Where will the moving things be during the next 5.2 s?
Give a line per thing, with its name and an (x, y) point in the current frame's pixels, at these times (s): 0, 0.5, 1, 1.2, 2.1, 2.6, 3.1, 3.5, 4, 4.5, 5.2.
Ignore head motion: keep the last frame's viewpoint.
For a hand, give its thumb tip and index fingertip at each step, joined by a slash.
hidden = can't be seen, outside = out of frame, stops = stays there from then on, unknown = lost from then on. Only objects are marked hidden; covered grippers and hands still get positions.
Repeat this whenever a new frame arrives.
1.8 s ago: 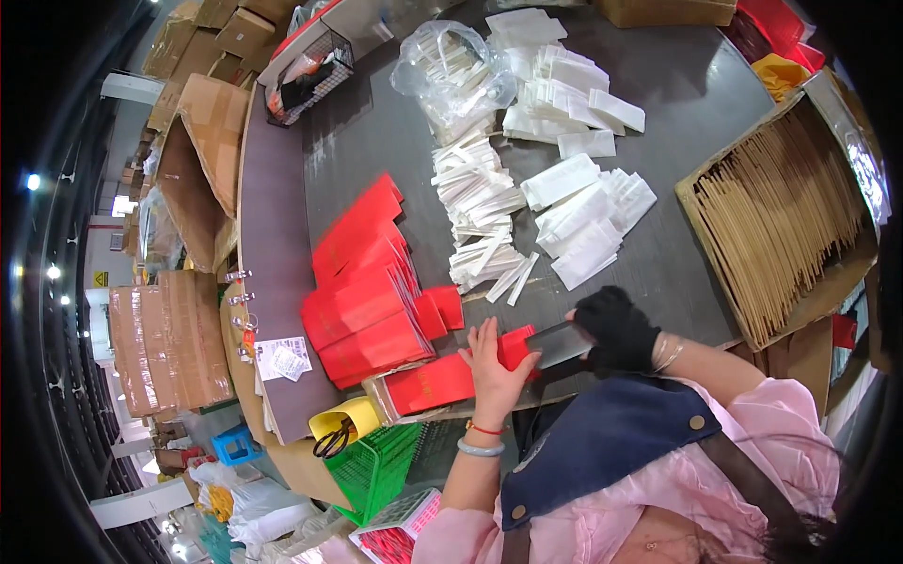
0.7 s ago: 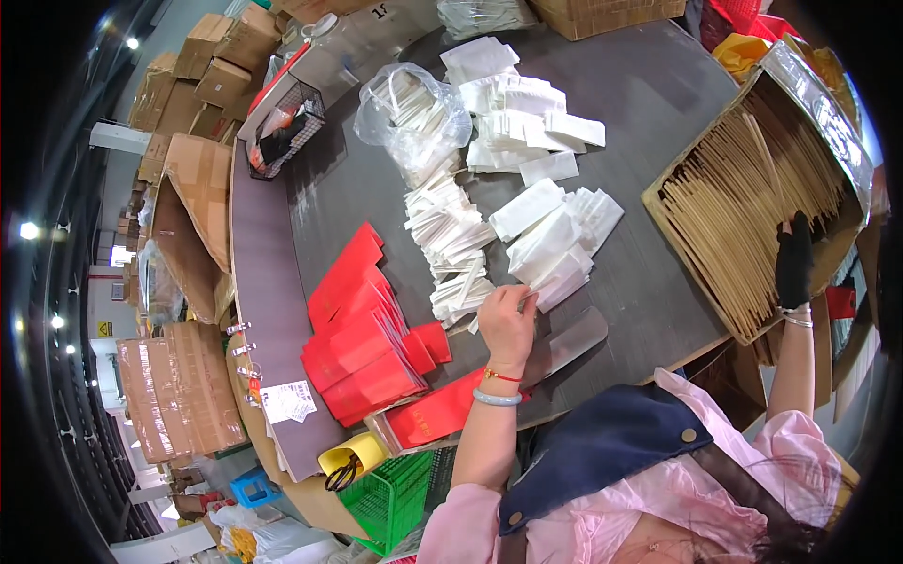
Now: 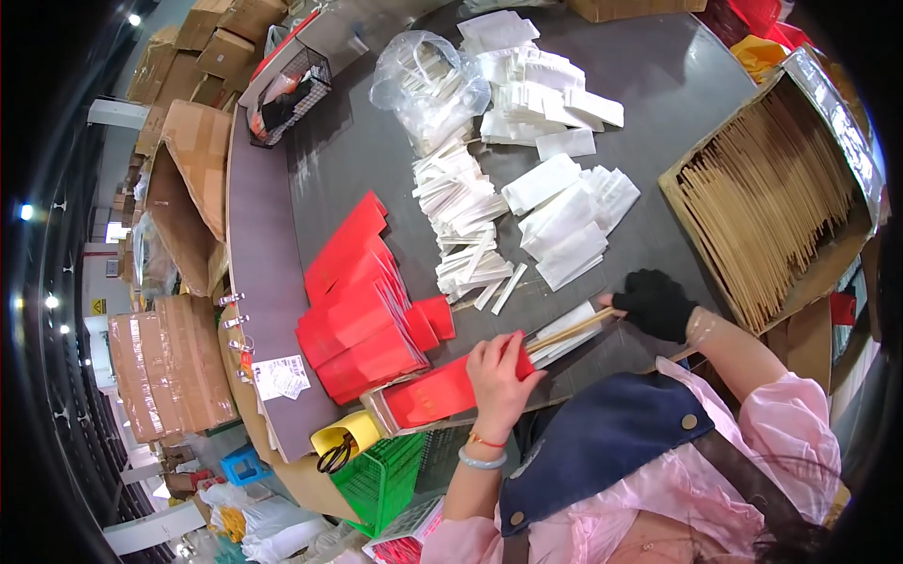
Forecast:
long metal scoop: (567, 340) (568, 328) (593, 313) (587, 320) (594, 315) (594, 315) (594, 315) (594, 315) (599, 295) (573, 332) (583, 327)
red paper sleeve: (451, 386) (459, 381) (361, 334) (361, 334) (361, 334) (361, 334) (361, 334) (361, 334) hidden hidden hidden
red paper sleeve: hidden hidden (442, 385) (442, 386) (452, 382) (452, 382) (450, 386) (462, 379) (369, 334) stops
red paper sleeve: hidden hidden hidden hidden hidden hidden hidden hidden (468, 376) (447, 386) (450, 383)
pair of wooden chopsticks: hidden hidden hidden hidden hidden (695, 221) (568, 331) hidden hidden hidden hidden
folded white napkin: (571, 255) (571, 255) (571, 255) (571, 255) (571, 252) (585, 279) (561, 334) hidden hidden hidden hidden
thin white toothpick packet: hidden hidden hidden hidden hidden hidden (488, 293) (488, 293) (488, 293) (488, 293) (514, 283)
left hand: (541, 372)/(525, 334) (547, 357)/(553, 324) (516, 352)/(470, 329) (525, 354)/(472, 332) (550, 271)/(542, 263) (561, 306)/(556, 300) (543, 370)/(524, 333) (554, 354)/(541, 313) (465, 341)/(444, 319) (527, 354)/(476, 327) (502, 301)/(500, 301)
right hand: (624, 312)/(613, 305) (572, 354)/(567, 312) (611, 332)/(608, 288) (609, 342)/(602, 296) (764, 236)/(766, 223) (736, 241)/(732, 222) (604, 324)/(598, 312) (566, 344)/(561, 325) (615, 322)/(618, 274) (573, 365)/(570, 317) (767, 242)/(772, 230)

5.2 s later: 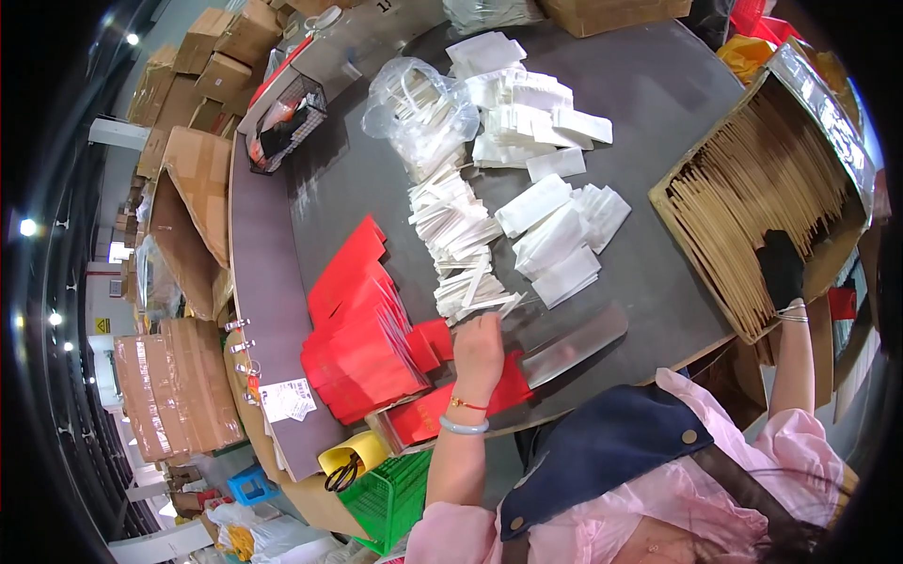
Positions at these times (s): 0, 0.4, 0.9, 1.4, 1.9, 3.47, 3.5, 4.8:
red paper sleeve: (447, 405) (447, 405) (447, 405) (459, 406) (439, 399) (361, 362) stops
pair of wooden chopsticks: hidden hidden (613, 291) (570, 340) hidden hidden hidden hidden
folded white napkin: (566, 275) (567, 276) (575, 342) (567, 350) hidden hidden hidden hidden
left hand: (498, 324)/(496, 323) (542, 299)/(534, 286) (550, 351)/(544, 341) (547, 385)/(527, 345) (510, 385)/(516, 367) (548, 297)/(537, 287) (549, 297)/(537, 285) (544, 368)/(536, 332)
right hand: (760, 246)/(765, 232) (770, 239)/(776, 226) (667, 291)/(659, 279) (602, 327)/(601, 321) (590, 362)/(578, 320) (762, 241)/(765, 227) (763, 241)/(766, 227) (555, 372)/(550, 337)

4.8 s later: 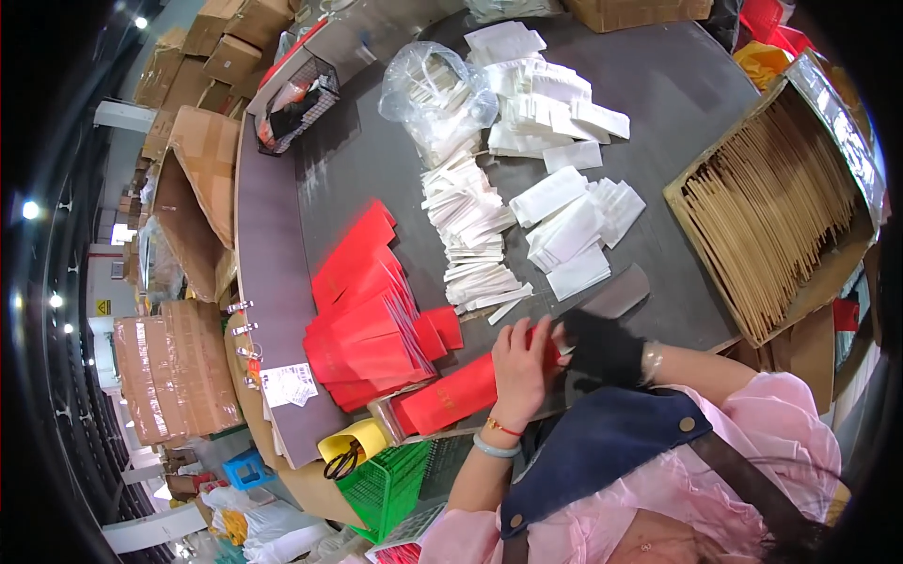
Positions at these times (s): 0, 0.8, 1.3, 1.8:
long metal scoop: (604, 305) (597, 330) (578, 342) (578, 342)
red paper sleeve: (468, 386) (366, 347) stops
left hand: (554, 359)/(549, 322) (532, 365)/(479, 340) (497, 312)/(490, 300) (560, 292)/(550, 279)
right hand: (566, 364)/(562, 328) (611, 352)/(603, 308) (634, 305)/(634, 263) (774, 254)/(776, 239)

